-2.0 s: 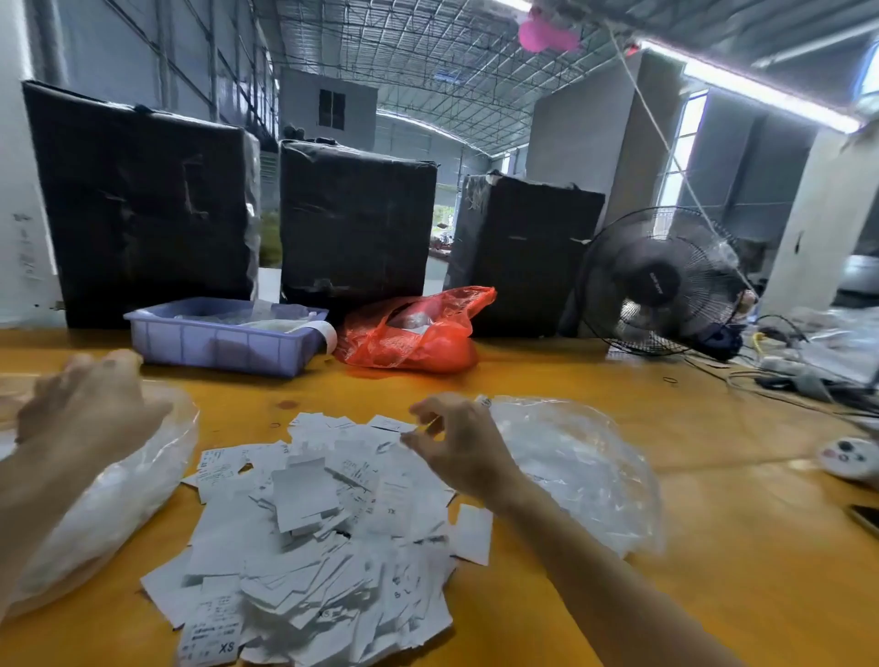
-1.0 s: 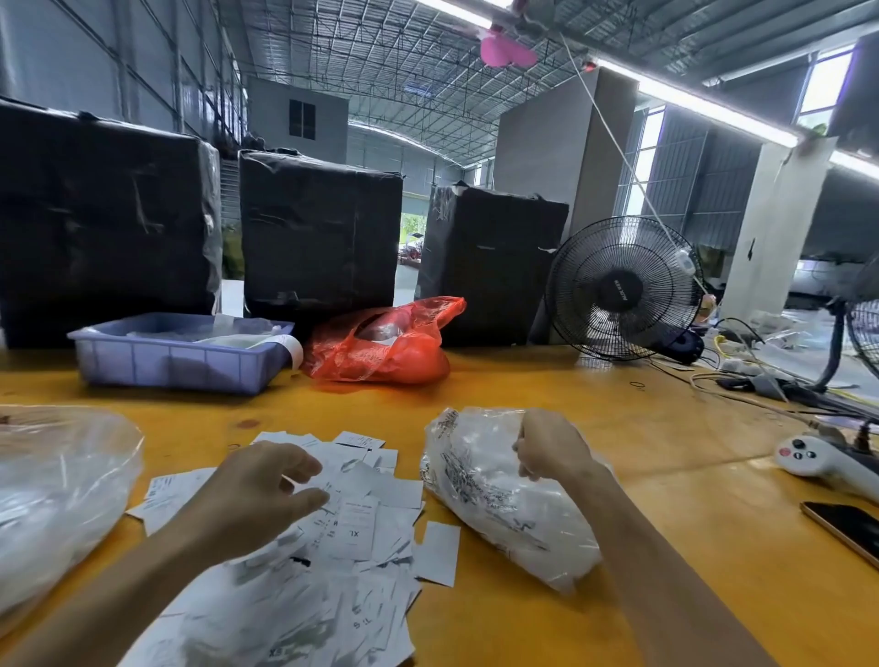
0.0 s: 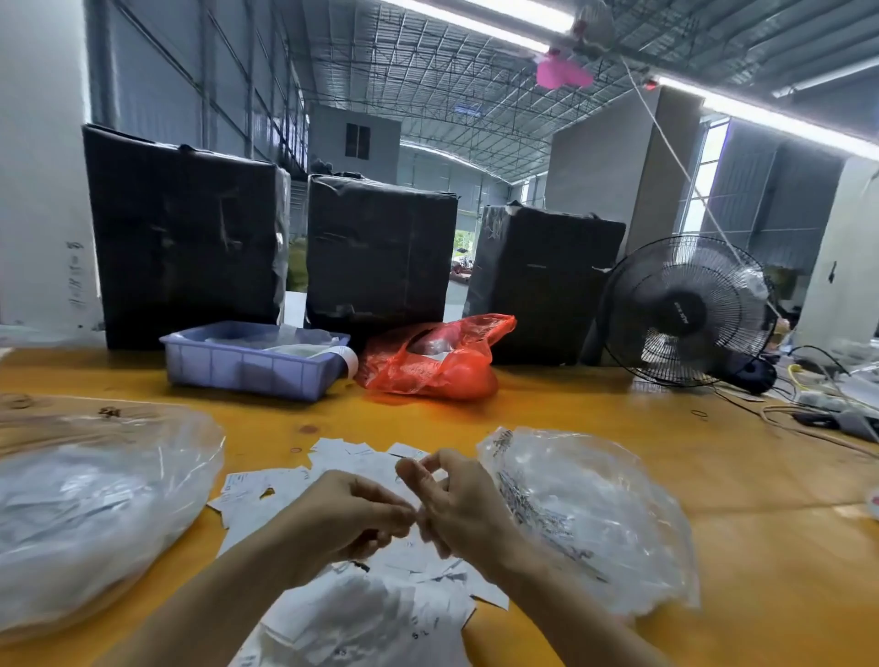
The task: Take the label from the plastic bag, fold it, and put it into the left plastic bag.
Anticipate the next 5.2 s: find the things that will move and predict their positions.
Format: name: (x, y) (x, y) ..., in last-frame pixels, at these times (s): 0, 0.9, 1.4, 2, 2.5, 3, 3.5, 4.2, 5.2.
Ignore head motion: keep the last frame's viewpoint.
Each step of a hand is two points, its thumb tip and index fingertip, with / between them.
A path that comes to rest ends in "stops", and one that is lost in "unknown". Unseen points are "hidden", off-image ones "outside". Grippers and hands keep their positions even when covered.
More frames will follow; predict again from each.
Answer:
white printed label: hidden hidden hidden hidden (426, 527) (411, 479) (398, 473) (399, 521) (445, 460)
small clear plastic sleeve: hidden (385, 521) (382, 516) (362, 511) (365, 506) (371, 499) (390, 508) (380, 466) (384, 473)
left hand: (415, 521)/(415, 527) (385, 534)/(379, 524) (374, 514)/(361, 507) (335, 507)/(361, 507) (353, 507)/(350, 503) (370, 494)/(359, 501) (407, 500)/(395, 508) (382, 453)/(380, 457) (404, 480)/(383, 456)
right hand: (395, 455)/(412, 476) (389, 488)/(390, 501) (418, 512)/(418, 490) (387, 552)/(403, 513) (399, 560)/(417, 529) (420, 499)/(425, 474) (421, 480)/(404, 464) (389, 495)/(399, 517) (428, 450)/(438, 427)

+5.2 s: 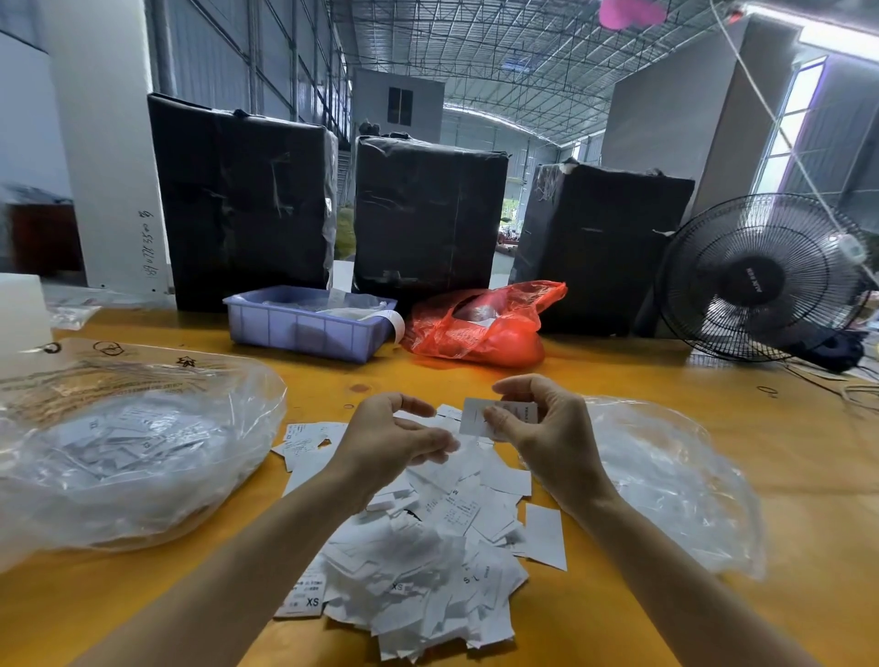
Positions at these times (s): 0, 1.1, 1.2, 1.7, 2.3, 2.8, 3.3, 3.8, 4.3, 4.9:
white printed label: (497, 418) (499, 412) (498, 413) (494, 417) (498, 416) (498, 415) (480, 435) (458, 465) (443, 446) (442, 451)
small clear plastic sleeve: (437, 428) (435, 429) (434, 429) (434, 429) (435, 429) (435, 428) (430, 427) (436, 440) (440, 443) (442, 448)
left hand: (457, 435)/(435, 412) (459, 436)/(444, 415) (461, 438)/(442, 415) (462, 440)/(444, 413) (464, 442)/(446, 415) (463, 442)/(445, 414) (453, 433)/(443, 413) (456, 443)/(446, 426) (446, 423)/(436, 412) (453, 429)/(445, 418)
right hand: (481, 408)/(491, 385) (484, 398)/(494, 382) (484, 398)/(494, 382) (479, 405)/(487, 388) (484, 403)/(492, 387) (484, 401)/(492, 386) (465, 428)/(469, 407) (444, 466)/(457, 405) (461, 414)/(465, 392) (461, 432)/(469, 435)

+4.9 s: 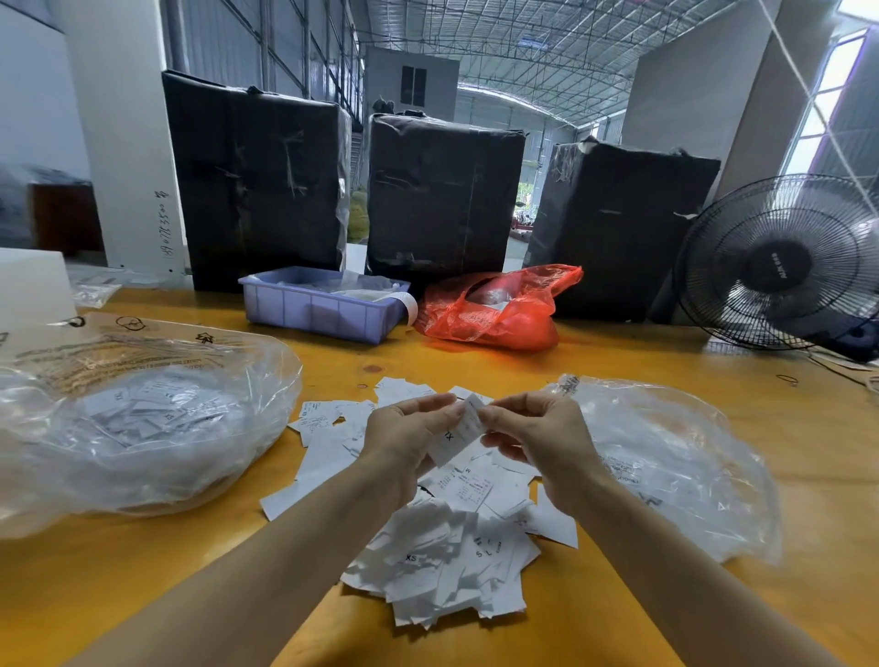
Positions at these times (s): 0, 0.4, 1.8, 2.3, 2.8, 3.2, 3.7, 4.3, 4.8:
small clear plastic sleeve: hidden hidden hidden hidden hidden hidden hidden (486, 413) (450, 382)
right hand: (475, 411)/(482, 414) (466, 419)/(477, 406) (626, 406)/(625, 407) (615, 451)/(640, 464) (632, 415)/(635, 424) (613, 416)/(636, 409) (616, 446)/(630, 453) (490, 429)/(509, 433) (606, 448)/(641, 456)

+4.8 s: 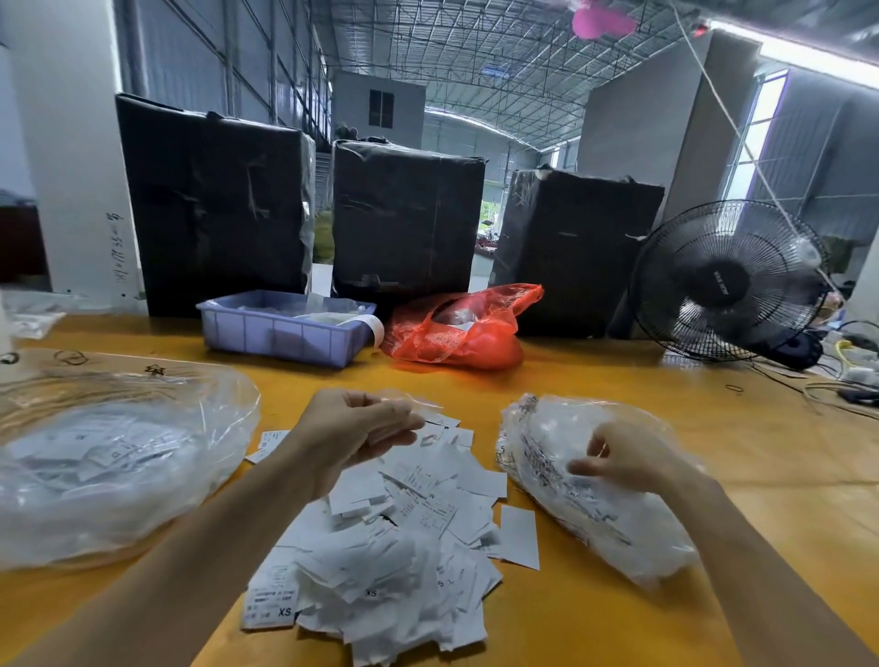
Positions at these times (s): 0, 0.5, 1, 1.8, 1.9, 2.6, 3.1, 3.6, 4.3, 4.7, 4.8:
white printed label: hidden hidden (436, 419) (408, 407) (433, 390) (442, 394) (439, 399) (429, 410) (399, 441) (381, 439) (377, 441)
small clear plastic sleeve: (409, 408) (393, 402) (376, 411) (396, 429) (393, 426) (391, 420) (383, 418) (381, 417) (396, 437) (381, 437) (377, 439)
left hand: (416, 404)/(413, 409) (393, 387)/(387, 393) (395, 411)/(378, 398) (414, 431)/(403, 432) (406, 431)/(393, 429) (419, 425)/(396, 407) (413, 422)/(391, 405) (408, 420)/(388, 406) (401, 401)/(404, 422) (387, 387)/(382, 401) (384, 389)/(377, 401)
right hand: (566, 465)/(600, 472) (395, 482)/(409, 457) (433, 417)/(426, 398) (399, 443)/(403, 441) (427, 415)/(421, 406) (418, 407)/(432, 394) (414, 414)/(429, 397) (407, 428)/(419, 411) (404, 409)/(398, 406) (393, 417)/(397, 399) (390, 428)/(394, 413)

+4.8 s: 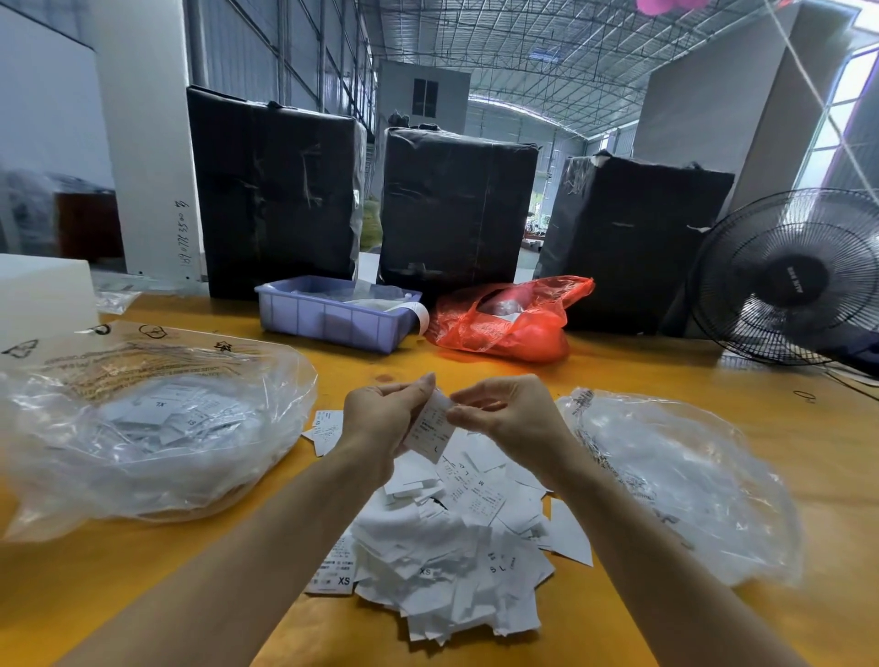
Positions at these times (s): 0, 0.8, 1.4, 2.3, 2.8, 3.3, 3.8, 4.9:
white printed label: (431, 425) (273, 391) hidden hidden hidden hidden hidden hidden
small clear plastic sleeve: (431, 424) (273, 391) hidden hidden hidden hidden hidden hidden
small clear plastic sleeve: hidden hidden hidden (479, 411) (450, 410) (461, 417) (445, 397) (387, 373)
left hand: (439, 374)/(431, 386) (292, 368)/(289, 364) (262, 353)/(239, 332) (491, 410)/(486, 420) (462, 428)/(441, 397) (473, 430)/(471, 425) (449, 385)/(446, 389) (401, 382)/(393, 385)
right hand: (445, 413)/(448, 399) (478, 397)/(476, 399) (634, 493)/(669, 475) (463, 450)/(479, 432) (454, 451)/(450, 439) (457, 415)/(453, 415) (444, 423)/(445, 431) (408, 472)/(416, 461)

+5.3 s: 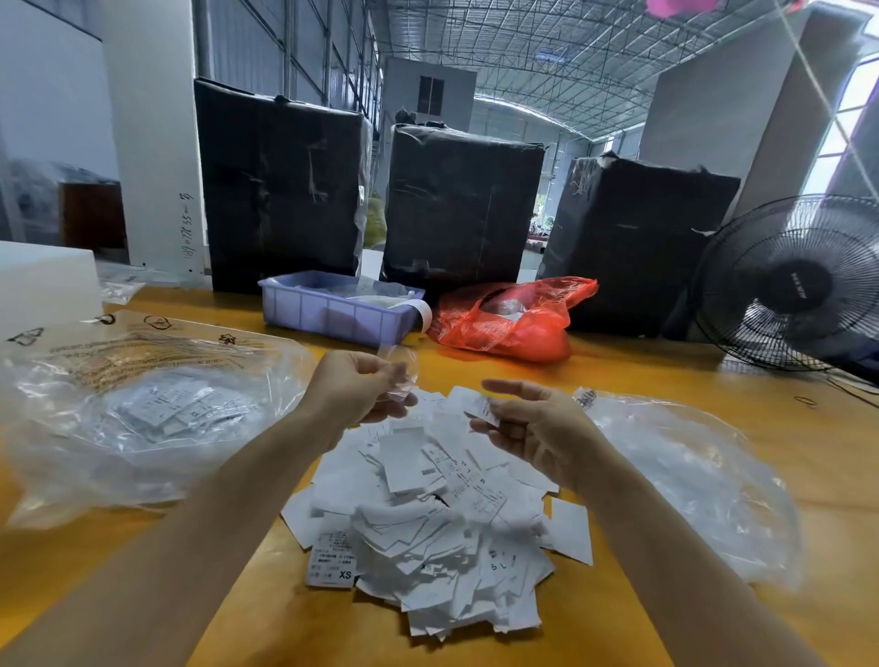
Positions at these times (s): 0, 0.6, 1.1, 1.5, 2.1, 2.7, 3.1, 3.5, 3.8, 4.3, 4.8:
white printed label: (472, 404) (467, 401) (460, 435) (467, 408) (481, 377) (480, 373) (477, 376) (472, 386) (470, 396) (491, 381) (488, 388)
small clear plastic sleeve: (398, 371) (431, 408) (437, 413) (436, 417) (431, 429) (424, 437) (421, 439) (419, 435) (427, 432) (434, 428) (435, 428)
left hand: (409, 360)/(409, 375) (441, 389)/(442, 399) (450, 391)/(447, 399) (449, 403)/(445, 401) (465, 410)/(466, 412) (461, 411)/(465, 419) (460, 411)/(463, 415) (457, 408)/(456, 410) (456, 415)/(455, 421) stops
right hand: (487, 408)/(477, 390) (468, 412)/(458, 412) (459, 434)/(464, 433) (473, 403)/(473, 408) (484, 376)/(485, 374) (485, 370)/(487, 370) (483, 377)/(486, 378) (476, 386)/(479, 387) (472, 402)/(472, 397) (481, 386)/(483, 380) (477, 395)/(484, 387)

